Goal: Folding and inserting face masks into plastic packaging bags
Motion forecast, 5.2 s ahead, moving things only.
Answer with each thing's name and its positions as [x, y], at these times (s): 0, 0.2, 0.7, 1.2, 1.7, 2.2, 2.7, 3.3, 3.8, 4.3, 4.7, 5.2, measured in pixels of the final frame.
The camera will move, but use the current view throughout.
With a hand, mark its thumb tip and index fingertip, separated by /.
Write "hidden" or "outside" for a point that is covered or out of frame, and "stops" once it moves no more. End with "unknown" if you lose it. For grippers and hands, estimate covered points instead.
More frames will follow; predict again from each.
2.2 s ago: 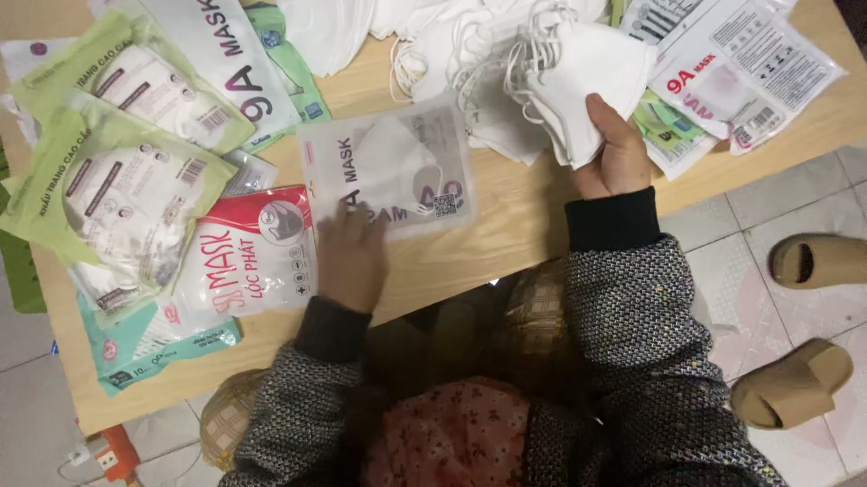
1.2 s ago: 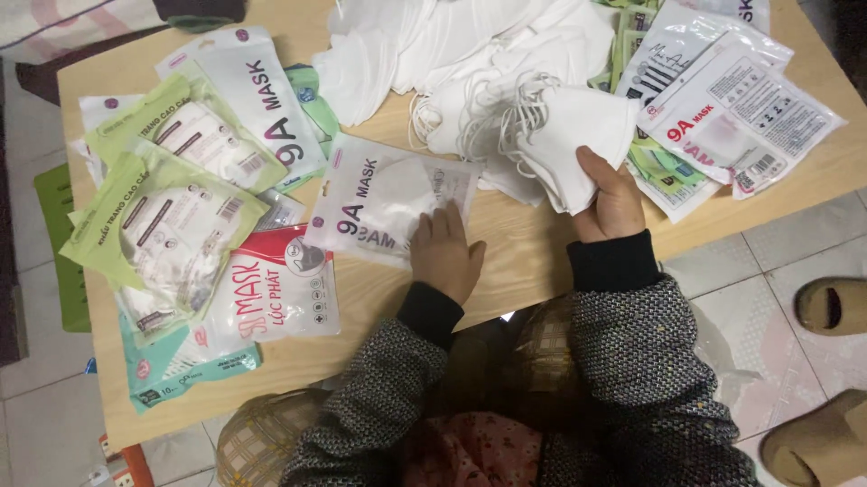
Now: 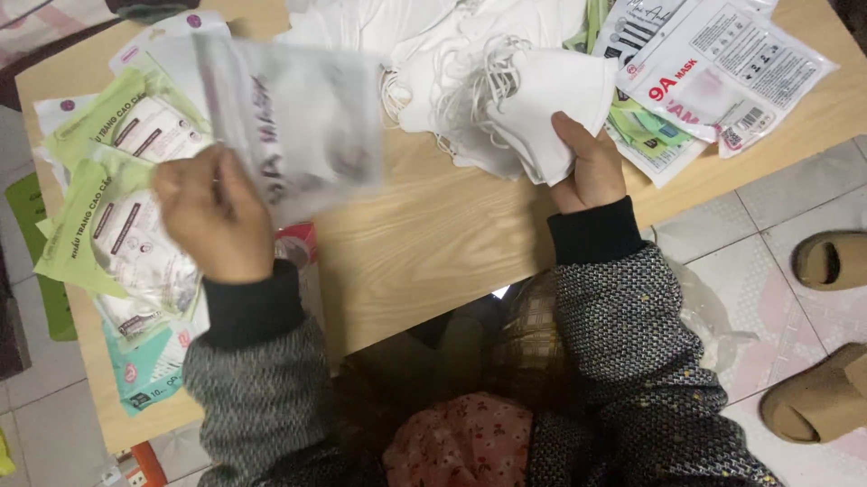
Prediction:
white 9A MASK plastic bag: [291, 124] [334, 139] [353, 194] [345, 203] [339, 196] [348, 205] [408, 217] [398, 273] [79, 211] [91, 198] stops
bundle of folded white masks: [553, 106] [548, 105] [507, 128] [422, 210] [429, 221] [428, 224] hidden hidden hidden hidden hidden hidden
loose bunch of white masks: hidden hidden hidden hidden hidden hidden hidden hidden [365, 5] [365, 5] outside outside
left hand: [223, 157]/[224, 149] [336, 202]/[327, 183] [414, 220]/[403, 203] [403, 215]/[384, 211] [396, 220]/[385, 189] [402, 222]/[396, 195] [470, 266]/[484, 238] [350, 283]/[338, 251] [60, 251]/[53, 261] [66, 271]/outside [65, 264]/outside [60, 267]/[21, 270]
right hand: [551, 103]/[561, 86] [549, 102]/[557, 86] [518, 127]/[518, 124] [429, 210]/[437, 193] [430, 219]/[437, 202] [411, 233]/[421, 222] [413, 231]/[412, 211] [392, 253]/[389, 218] [374, 236]/[371, 221] [353, 2]/outside [344, 25]/outside [368, 12]/[375, 3]

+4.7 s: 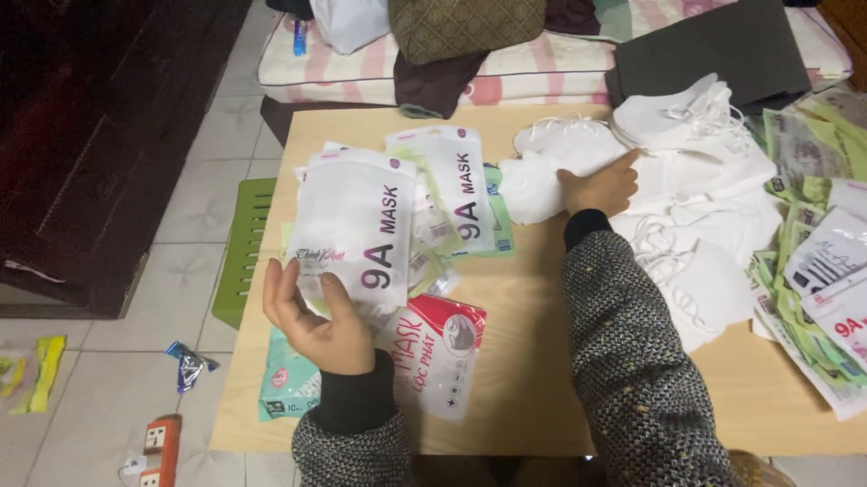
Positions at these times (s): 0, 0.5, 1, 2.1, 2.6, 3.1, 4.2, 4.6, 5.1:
loose bunch of white masks: [634, 176] [631, 171] [646, 209] [679, 241] stops
stack of white face masks: [530, 189] [530, 189] [530, 189] [550, 313] [525, 325] [520, 329] [528, 331] [526, 325] [533, 344]
folded white face mask: hidden hidden hidden hidden [711, 291] [711, 291] [635, 309] [644, 325] [569, 363]
left hand: [332, 276]/[294, 267] [331, 278]/[311, 270] [364, 278]/[354, 271] [484, 301]/[488, 289] [521, 325]/[515, 307] [517, 326]/[510, 289] [523, 324]/[523, 310] [513, 318]/[517, 312] [522, 320]/[527, 316]
right hand: [565, 176]/[644, 152] [579, 172]/[588, 168] [680, 210]/[685, 196] [578, 318]/[563, 302] [573, 362]/[566, 348] [696, 286]/[728, 266] [656, 293]/[660, 279] [659, 297]/[662, 287] [571, 329]/[568, 312]

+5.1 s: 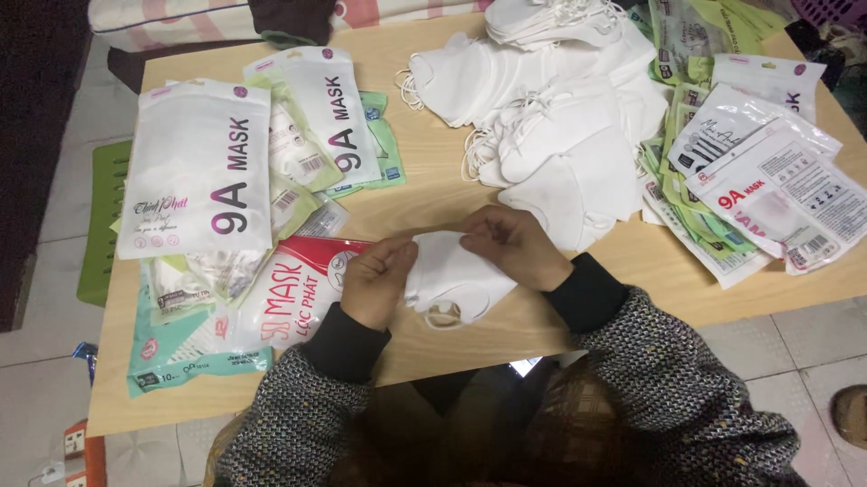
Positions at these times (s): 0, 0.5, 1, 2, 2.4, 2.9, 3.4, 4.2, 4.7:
stack of white face masks: [440, 271] [433, 266] [431, 262] [434, 260] [423, 251] [441, 272] [433, 261] [422, 250] [431, 258]
folded white face mask: [457, 276] [438, 267] [435, 264] hidden hidden hidden hidden hidden hidden
folded white face mask: [553, 200] [553, 200] [539, 211] [438, 261] [428, 252] hidden hidden hidden hidden
folded white face mask: hidden hidden hidden [587, 188] [558, 191] [448, 272] [438, 262] [426, 251] hidden
folded white face mask: hidden hidden hidden hidden hidden hidden [576, 208] [510, 200] [435, 259]
left hand: [412, 244]/[418, 239] [392, 247]/[400, 238] [390, 246]/[412, 234] [407, 252]/[412, 229] [404, 239]/[405, 225] [421, 252]/[417, 235] [404, 250]/[399, 214] [401, 234]/[405, 225] [401, 242]/[394, 222]
right hand: [465, 245]/[460, 228] [468, 224]/[466, 213] [561, 190]/[566, 180] [599, 176]/[640, 144] [591, 158]/[593, 151] [471, 226]/[468, 215] [611, 184]/[643, 158] [555, 179]/[554, 171] [555, 185]/[551, 172]

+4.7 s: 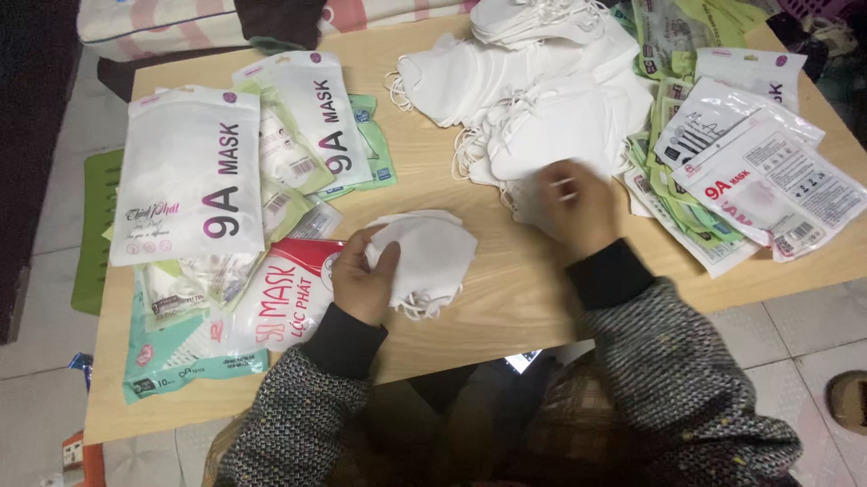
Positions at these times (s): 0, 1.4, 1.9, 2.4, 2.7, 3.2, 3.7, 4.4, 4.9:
stack of white face masks: [424, 258] [433, 277] [430, 265] [429, 263] [430, 262] [435, 274] [433, 262] [433, 263] [422, 268]
folded white face mask: hidden [559, 211] [559, 211] [635, 170] [686, 125] [443, 275] [439, 262] [440, 264] [425, 269]
folded white face mask: hidden hidden hidden hidden hidden [560, 218] [560, 218] [593, 212] [507, 237]
left hand: [393, 244]/[386, 225] [415, 250]/[414, 241] [394, 245]/[392, 217] [395, 244]/[400, 231] [393, 243]/[399, 232] [418, 253]/[413, 238] [396, 244]/[380, 209] [401, 248]/[402, 232] [401, 243]/[402, 234]
right hand: [544, 183]/[540, 171] [451, 242]/[452, 232] [580, 207]/[610, 189] [689, 158]/[690, 155] [749, 138]/[746, 144] [462, 240]/[459, 232] [585, 211]/[615, 192] [656, 184]/[651, 163] [529, 208]/[531, 185]

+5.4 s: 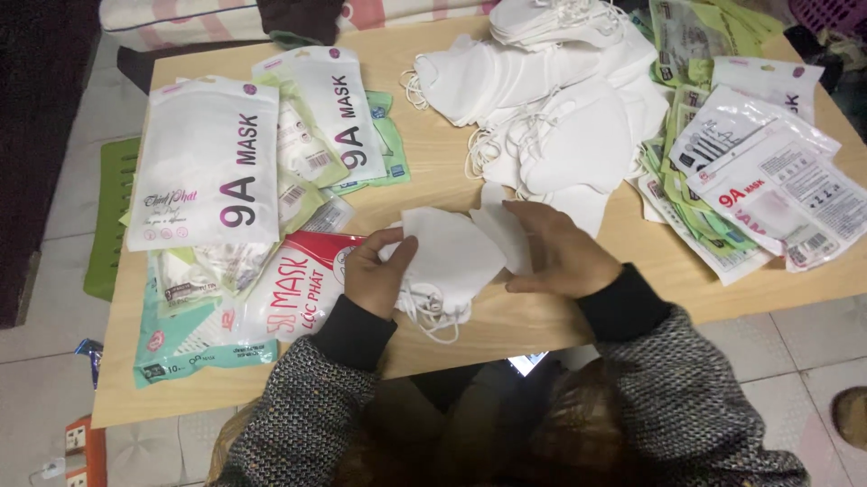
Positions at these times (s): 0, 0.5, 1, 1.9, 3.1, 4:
stack of white face masks: [444, 262] [445, 262] [449, 265] [454, 267] [452, 267] [440, 280]
folded white face mask: [503, 227] [597, 117] [587, 148] stops
folded white face mask: hidden [570, 216] [570, 216] [571, 206] [569, 207] [444, 273]
right hand: [508, 284]/[499, 210] [627, 156]/[614, 133] [629, 182]/[624, 153] [601, 198]/[616, 188] [576, 229]/[580, 221] [484, 297]/[456, 285]

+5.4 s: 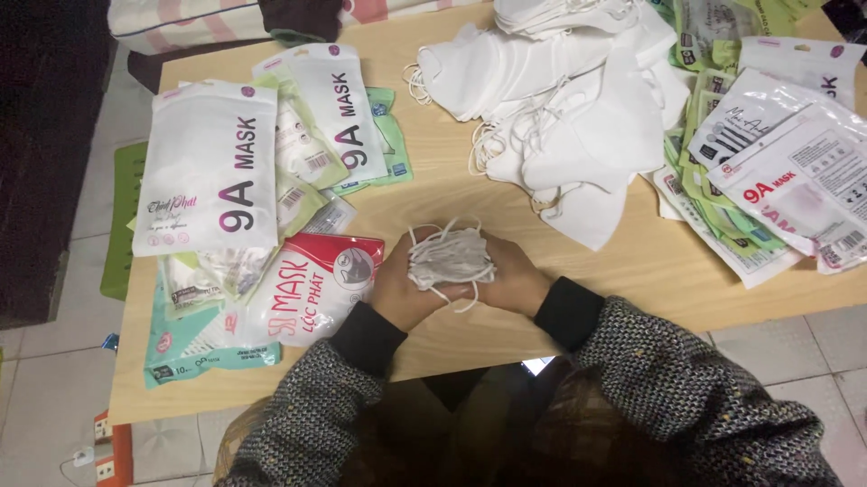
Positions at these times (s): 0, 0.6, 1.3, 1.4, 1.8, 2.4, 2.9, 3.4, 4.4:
stack of white face masks: [450, 258] [452, 258] [431, 265] [432, 265] [433, 265] [430, 264] [433, 263] stops
left hand: [469, 291]/[431, 227] [475, 309]/[431, 207] [402, 225]/[389, 238] [391, 232]/[403, 247] [406, 222]/[390, 247] [406, 216]/[389, 244] [400, 225]/[393, 245] [399, 225]/[389, 247] [394, 223]/[411, 241]
right hand: [443, 298]/[461, 235] [449, 283]/[455, 251] [477, 248]/[464, 215] [470, 253]/[457, 220] [474, 253]/[461, 231] [467, 267]/[459, 232] [471, 258]/[463, 236] [473, 245]/[458, 231] [476, 245]/[473, 204]

